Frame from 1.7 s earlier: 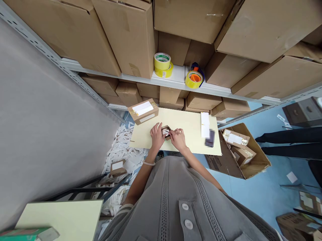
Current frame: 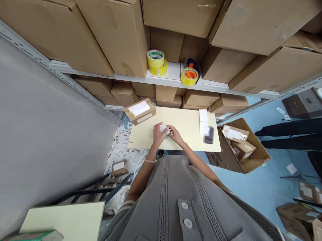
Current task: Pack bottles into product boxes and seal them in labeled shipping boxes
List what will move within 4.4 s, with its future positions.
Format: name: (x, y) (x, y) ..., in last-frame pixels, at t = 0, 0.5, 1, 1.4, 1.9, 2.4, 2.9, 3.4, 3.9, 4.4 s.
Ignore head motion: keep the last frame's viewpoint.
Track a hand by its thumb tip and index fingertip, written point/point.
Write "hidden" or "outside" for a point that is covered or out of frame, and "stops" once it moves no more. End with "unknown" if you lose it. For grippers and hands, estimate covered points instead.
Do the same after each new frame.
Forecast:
small green and white product box: (165, 130) (165, 131) (166, 132) (166, 132) (163, 133) (145, 127) stops
left hand: (167, 129)/(163, 124) (167, 130)/(165, 126) (169, 130)/(167, 126) (170, 129)/(166, 124) (161, 132)/(156, 129) (143, 126)/(138, 124) (116, 152)/(107, 149) outside unknown
right hand: (168, 134)/(165, 127) (168, 135)/(168, 125) (170, 135)/(167, 130) (169, 134)/(166, 130) (167, 131)/(164, 128) (148, 124)/(146, 124) (173, 126)/(174, 120) (155, 144)/(149, 130) (143, 220)/(135, 200) outside

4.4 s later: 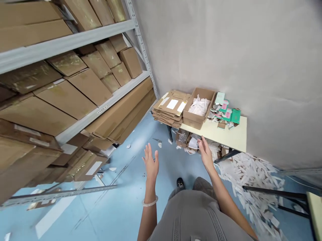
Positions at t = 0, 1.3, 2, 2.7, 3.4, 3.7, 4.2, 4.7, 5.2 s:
brown cardboard shipping box with white labels: (173, 104) (171, 102) (178, 87) (207, 157) outside outside outside outside outside
right hand: (201, 144)/(202, 136) (166, 114)/(166, 105) (178, 92)/(182, 92) (210, 202)/(216, 202) unknown

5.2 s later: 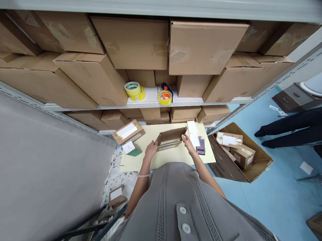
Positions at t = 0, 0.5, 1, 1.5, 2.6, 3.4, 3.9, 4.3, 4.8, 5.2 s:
left hand: (157, 142)/(156, 142) (157, 141)/(156, 141) (154, 141)/(154, 143) (159, 141)/(155, 139) (157, 144)/(155, 140) (158, 142)/(149, 139) (166, 144)/(161, 136) (167, 148)/(166, 137) stops
right hand: (183, 136)/(183, 134) (180, 135)/(183, 133) (184, 143)/(182, 140) (177, 141)/(180, 136) (180, 142)/(184, 132) (170, 144)/(169, 135) (170, 144)/(169, 135) (170, 141)/(168, 135) (166, 101)/(164, 96) (169, 97)/(172, 96)

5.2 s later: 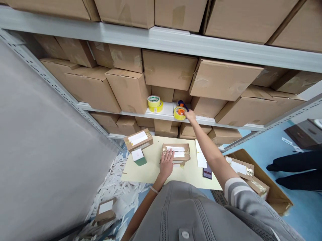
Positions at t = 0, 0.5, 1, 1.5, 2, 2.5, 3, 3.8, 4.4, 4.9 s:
blue and orange tape dispenser: (181, 111) (185, 118) (190, 145) (189, 148) (190, 145) (184, 146) (183, 147) (181, 145) (182, 148) (182, 148)
left hand: (172, 163)/(174, 152) (172, 163)/(174, 151) (172, 163)/(175, 151) (173, 152)/(177, 148) (175, 157)/(177, 150) (174, 152)/(177, 151) unknown
right hand: (184, 113)/(186, 112) (189, 121)/(189, 119) (197, 149)/(195, 140) (195, 154)/(194, 144) (196, 150)/(194, 141) (192, 150)/(186, 141) (192, 150)/(186, 142) (191, 151)/(184, 141) (193, 154)/(185, 143) (192, 154)/(186, 143)

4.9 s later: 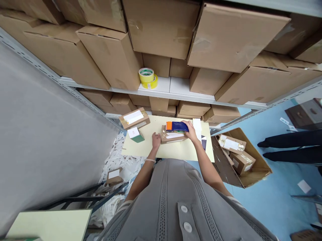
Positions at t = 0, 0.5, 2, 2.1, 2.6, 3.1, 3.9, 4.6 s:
brown cardboard shipping box with white labels: (173, 136) (175, 136) (180, 130) (180, 129) (182, 128) (182, 127) (180, 128) (178, 131)
blue and orange tape dispenser: (177, 127) (176, 128) (215, 133) (215, 133) (199, 134) (198, 138) (186, 113) (173, 86)
left hand: (159, 133)/(156, 131) (173, 143)/(169, 137) (169, 140)/(173, 124) (169, 140)/(173, 124) (169, 140)/(172, 124) (167, 139)/(171, 123) (168, 139)/(171, 122) (167, 142)/(170, 124)
right hand: (187, 132)/(181, 121) (181, 133)/(179, 124) (210, 126)/(218, 133) (212, 126)/(220, 133) (196, 127)/(201, 129) (199, 132)/(200, 135) unknown

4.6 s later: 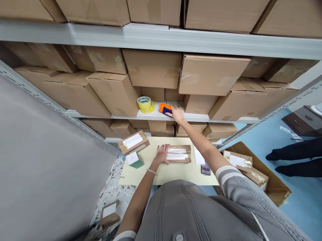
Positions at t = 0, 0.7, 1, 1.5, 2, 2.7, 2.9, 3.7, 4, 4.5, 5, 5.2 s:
brown cardboard shipping box with white labels: (178, 154) (178, 153) (178, 153) (177, 152) (176, 155) (179, 145) (178, 146) (177, 154) (177, 155) (173, 154) (129, 209) outside
left hand: (168, 165)/(170, 145) (172, 160)/(170, 144) (171, 149)/(167, 142) (171, 147)/(166, 140) (169, 148)/(164, 152) (152, 142)/(162, 145) (152, 143)/(161, 147) (154, 149)/(161, 152) (157, 151)/(164, 155) (143, 157)/(151, 155) outside outside
right hand: (165, 113)/(171, 109) (191, 147)/(194, 147) (190, 150)/(192, 148) (187, 147)/(189, 145) (190, 147)/(189, 149) (208, 143)/(198, 142) (207, 143)/(198, 143) (194, 149)/(190, 149) (192, 150)/(189, 150) (191, 144)/(185, 143) (144, 169)/(137, 170) (109, 215)/(103, 220)

